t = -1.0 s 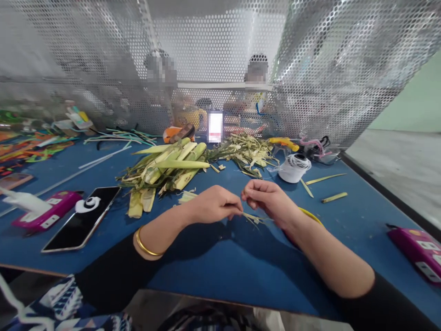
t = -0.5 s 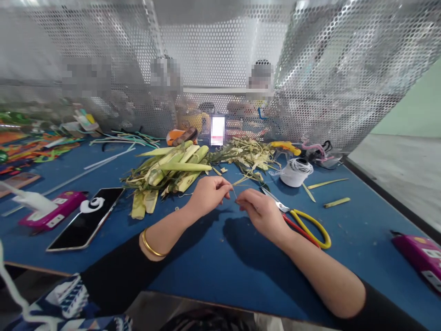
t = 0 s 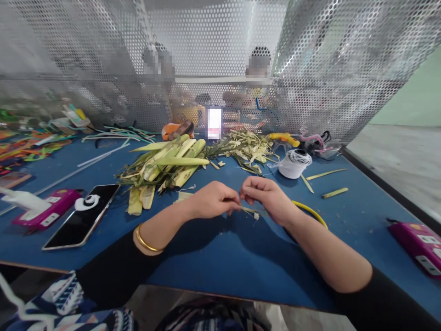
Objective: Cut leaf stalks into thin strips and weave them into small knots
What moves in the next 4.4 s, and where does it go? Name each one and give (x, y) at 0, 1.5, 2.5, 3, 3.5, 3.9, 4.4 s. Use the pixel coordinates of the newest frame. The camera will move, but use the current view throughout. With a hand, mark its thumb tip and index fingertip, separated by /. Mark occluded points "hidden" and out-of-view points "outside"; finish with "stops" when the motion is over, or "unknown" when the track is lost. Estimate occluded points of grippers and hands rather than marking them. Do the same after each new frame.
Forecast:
bundle of green leaf strips: (222, 203) (215, 223) (218, 213) (216, 215) (220, 214) stops
left hand: (237, 205)/(238, 212) (243, 205)/(239, 195) (239, 198)/(239, 198) stops
right hand: (241, 191)/(246, 198) (245, 190)/(244, 197) (248, 177)/(247, 184) (244, 191)/(241, 190) (245, 185)/(246, 190) (245, 183)/(247, 190) (246, 185)/(243, 181)

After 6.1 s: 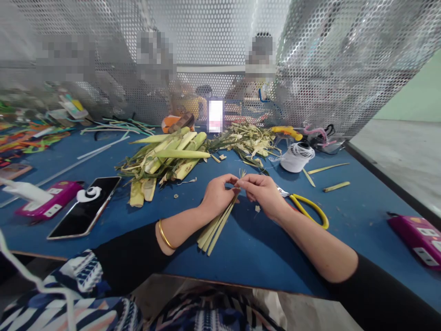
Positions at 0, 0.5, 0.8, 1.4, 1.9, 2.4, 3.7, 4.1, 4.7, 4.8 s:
left hand: (241, 189)/(241, 187) (238, 185)/(238, 188) (240, 185)/(240, 190) (239, 191)/(243, 195) (242, 190)/(242, 195) (241, 190)/(242, 189) (237, 186)/(238, 187) (236, 185)/(239, 187) (224, 180)/(224, 185) (224, 181)/(224, 186)
right hand: (237, 182)/(239, 189) (242, 190)/(238, 189) (242, 191)/(238, 191) (242, 188)/(245, 194) (245, 182)/(241, 181) (242, 196)/(246, 199) (242, 190)/(236, 189) (241, 188)/(241, 192) (246, 197)/(250, 202) (242, 193)/(247, 199)

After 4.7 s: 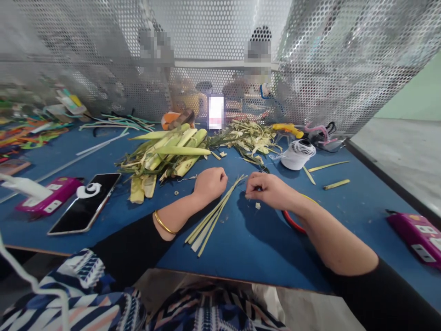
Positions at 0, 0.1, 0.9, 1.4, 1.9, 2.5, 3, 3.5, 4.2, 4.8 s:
bundle of green leaf strips: (214, 215) (215, 213) (218, 213) (216, 218) (210, 227) (212, 227) (216, 223) stops
left hand: (224, 177)/(224, 182) (224, 178)/(224, 183) (233, 166)/(231, 175) (238, 175)/(234, 182) (244, 184)/(239, 188) (242, 186)/(240, 191) (243, 187)/(241, 189) (244, 183)/(239, 184) stops
right hand: (246, 194)/(250, 199) (242, 190)/(247, 195) (239, 178)/(241, 188) (239, 181)/(244, 191) (241, 178)/(245, 186) (241, 178)/(244, 186) (245, 179)/(239, 176) (240, 186)/(242, 190) stops

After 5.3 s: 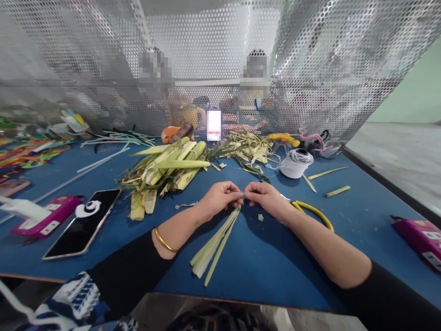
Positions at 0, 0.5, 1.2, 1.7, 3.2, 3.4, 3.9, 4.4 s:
left hand: (244, 195)/(240, 196) (245, 193)/(240, 196) (243, 190)/(238, 188) (244, 187)/(240, 189) (245, 204)/(240, 197) (245, 201)/(240, 202) (246, 203)/(248, 205) (246, 200)/(243, 205)
right hand: (243, 194)/(247, 197) (244, 190)/(246, 193) (240, 195)/(237, 193) (241, 194)/(245, 197) (239, 197)/(240, 202) (238, 196)/(240, 201) (239, 192)/(242, 199) (245, 187)/(244, 192)

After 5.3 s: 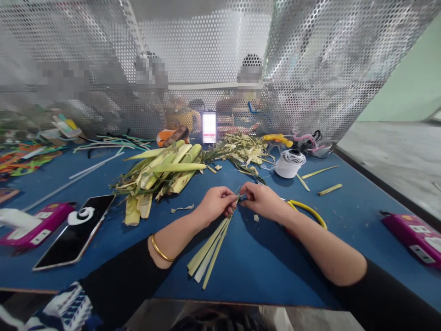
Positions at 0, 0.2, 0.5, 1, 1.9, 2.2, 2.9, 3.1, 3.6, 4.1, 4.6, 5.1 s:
bundle of green leaf strips: (216, 238) (216, 238) (216, 240) (215, 241) (215, 235) (215, 235) (213, 236) (212, 237) (208, 235) (218, 235) (216, 228) (219, 232)
left hand: (238, 196)/(236, 200) (237, 196)/(235, 201) (238, 200)/(238, 205) (242, 201)/(239, 208) (239, 198)/(236, 197) (238, 200)/(235, 198) (238, 198)/(232, 197) (233, 195)/(231, 195) (235, 193)/(234, 195) (235, 192)/(232, 195) (222, 190)/(221, 193) (231, 186)/(227, 189)
right hand: (244, 203)/(241, 200) (247, 200)/(246, 204) (239, 195)/(241, 201) (240, 189)/(238, 193) (239, 204)/(242, 207) (239, 209)/(242, 211) (242, 204)/(231, 191) (240, 204)/(232, 190) (235, 198)/(231, 196) (237, 194)/(239, 197) (240, 194)/(243, 200) (237, 192)/(240, 198)

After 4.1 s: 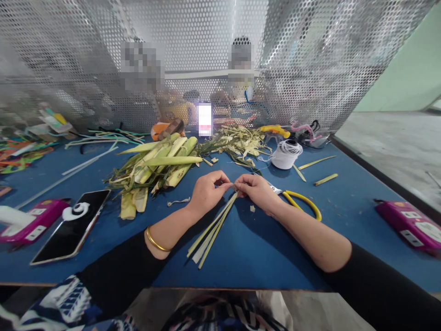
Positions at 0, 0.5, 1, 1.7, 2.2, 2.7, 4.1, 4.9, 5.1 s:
bundle of green leaf strips: (214, 226) (212, 220) (214, 224) (215, 226) (217, 219) (212, 200) (201, 191) (201, 189) (202, 187)
red and yellow handled scissors: (292, 200) (292, 200) (292, 200) (292, 200) (292, 200) (292, 200) (284, 207) (237, 229) (235, 221)
left hand: (231, 184)/(228, 188) (217, 183)/(217, 186) (226, 178)/(222, 181) (229, 180)/(226, 184) (238, 184)/(233, 183) (232, 182)/(226, 186) (222, 172)/(216, 179) (217, 170)/(215, 177) (216, 171)/(213, 181)
right hand: (233, 186)/(235, 189) (235, 186)/(238, 192) (232, 183)/(236, 190) (230, 186)/(234, 191) (233, 181)/(234, 186) (236, 178)/(235, 182) (280, 221)/(271, 196) (251, 196)/(221, 219) (246, 192)/(219, 210)

